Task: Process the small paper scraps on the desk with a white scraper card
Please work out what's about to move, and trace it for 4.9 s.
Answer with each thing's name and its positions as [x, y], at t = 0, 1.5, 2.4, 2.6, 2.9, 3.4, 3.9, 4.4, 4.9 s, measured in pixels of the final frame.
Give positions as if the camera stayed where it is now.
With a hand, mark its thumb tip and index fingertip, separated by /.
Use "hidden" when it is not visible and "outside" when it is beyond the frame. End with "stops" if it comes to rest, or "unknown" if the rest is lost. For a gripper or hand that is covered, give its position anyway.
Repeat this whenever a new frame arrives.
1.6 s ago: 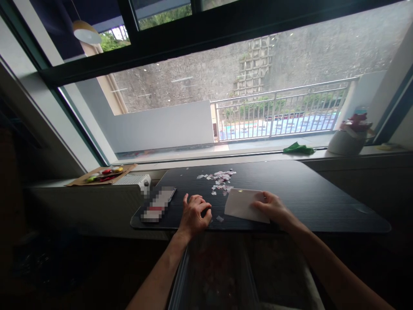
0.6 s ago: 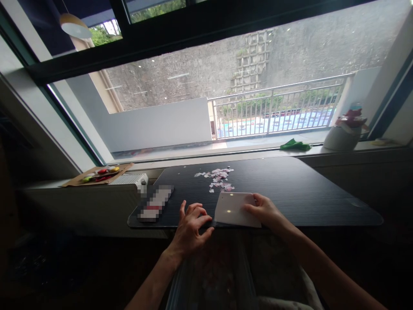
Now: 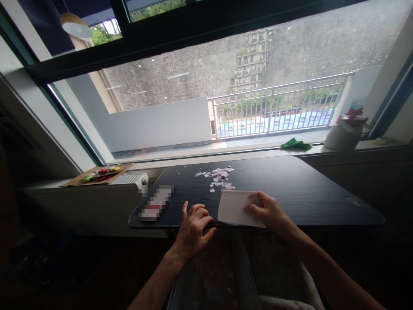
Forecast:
white scraper card: [241, 208] [241, 183] [239, 196] [235, 201] [234, 204] [238, 201] [235, 210] [255, 181] [246, 183]
left hand: [211, 227]/[214, 223] [203, 206]/[206, 202] [205, 209]/[207, 208] stops
right hand: [247, 205]/[248, 201] [246, 184]/[248, 184] [247, 194]/[246, 193] [241, 199]/[241, 198] [241, 202]/[238, 199] [244, 201]/[243, 196] [239, 206]/[237, 202] [259, 183]/[261, 180] [251, 183]/[251, 180]

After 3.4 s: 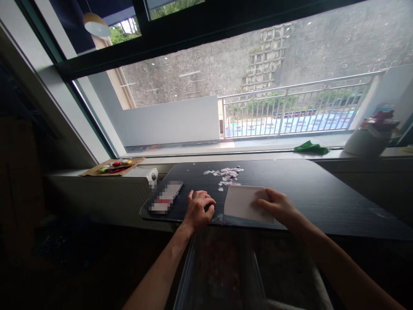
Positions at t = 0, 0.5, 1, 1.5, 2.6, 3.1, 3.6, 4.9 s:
white scraper card: [247, 202] [244, 210] [266, 183] [256, 185] [240, 181] [265, 189] [285, 200] [286, 198]
small paper scraps: [226, 176] [226, 176] [226, 176] [226, 176] [218, 177] [227, 176] stops
right hand: [254, 203]/[253, 197] [248, 207]/[247, 203] [271, 186]/[273, 183] [262, 185]/[262, 182] [246, 181]/[244, 178] [271, 188]/[272, 186] [295, 199]/[296, 197] [294, 198]/[294, 193]

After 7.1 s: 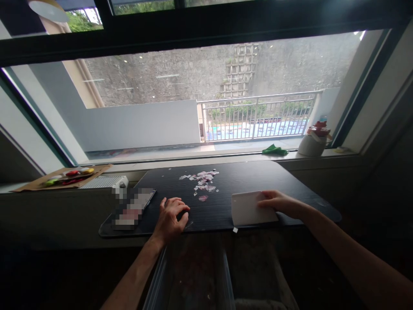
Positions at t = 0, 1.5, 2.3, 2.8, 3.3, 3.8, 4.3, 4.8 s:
white scraper card: [253, 208] [225, 194] [224, 194] [225, 194] [211, 199] [201, 207] [199, 214] [199, 188]
left hand: [185, 213]/[189, 212] [190, 207]/[193, 210] [182, 204]/[182, 205] [179, 199]/[181, 200] [169, 210]/[175, 209] stops
right hand: [256, 206]/[254, 203] [233, 191]/[232, 191] [233, 192]/[231, 192] [232, 193]/[231, 191] [217, 199]/[217, 196] [207, 208]/[205, 205] [204, 215]/[202, 210] [205, 191]/[207, 186]

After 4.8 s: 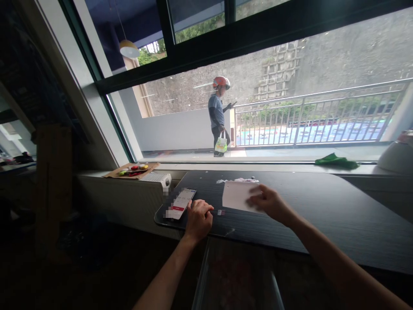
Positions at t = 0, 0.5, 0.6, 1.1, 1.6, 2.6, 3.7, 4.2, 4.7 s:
white scraper card: [241, 195] [254, 202] [260, 204] [251, 216] [267, 231] [256, 217] [269, 197] [259, 198] [311, 217]
right hand: [248, 199]/[249, 194] [262, 207]/[266, 203] [264, 206]/[268, 202] [258, 218]/[256, 215] [276, 232]/[276, 227] [262, 220]/[260, 215] [279, 202]/[280, 199] [269, 202]/[270, 198] [319, 220]/[319, 216]

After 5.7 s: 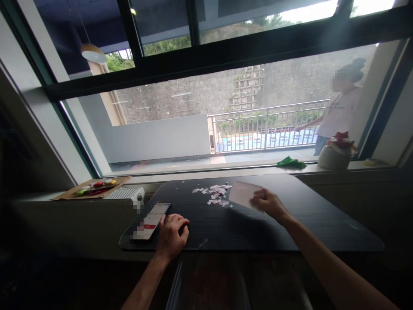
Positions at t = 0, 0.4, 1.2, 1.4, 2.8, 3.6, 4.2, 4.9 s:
white scraper card: [246, 195] [226, 195] [227, 207] [236, 210] [249, 212] [252, 218] [259, 219] [259, 225]
small paper scraps: [216, 193] [211, 194] [212, 201] [213, 202] [214, 196] stops
left hand: [185, 226]/[189, 225] [185, 226]/[190, 224] [186, 225]/[190, 225] [194, 223]/[199, 221] [197, 226]/[201, 223] stops
right hand: [251, 197]/[253, 195] [232, 199]/[231, 196] [236, 210]/[235, 208] [244, 212]/[245, 209] [258, 214]/[259, 212] [265, 217]/[262, 215] [266, 218]/[265, 216] [265, 223]/[262, 219]

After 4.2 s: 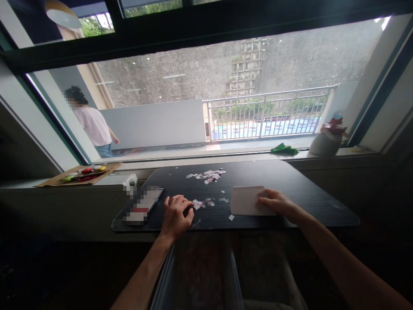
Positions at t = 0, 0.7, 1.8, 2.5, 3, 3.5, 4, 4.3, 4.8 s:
white scraper card: [250, 201] [249, 206] [266, 207] [232, 195] [224, 192] [225, 195] [229, 204] [232, 203] [228, 210]
right hand: [257, 200]/[256, 198] [255, 204]/[252, 201] [273, 205]/[268, 202] [238, 195]/[241, 193] [229, 193]/[231, 192] [231, 195]/[231, 193] [236, 201]/[236, 201] [238, 203]/[239, 203] [233, 209]/[234, 209]

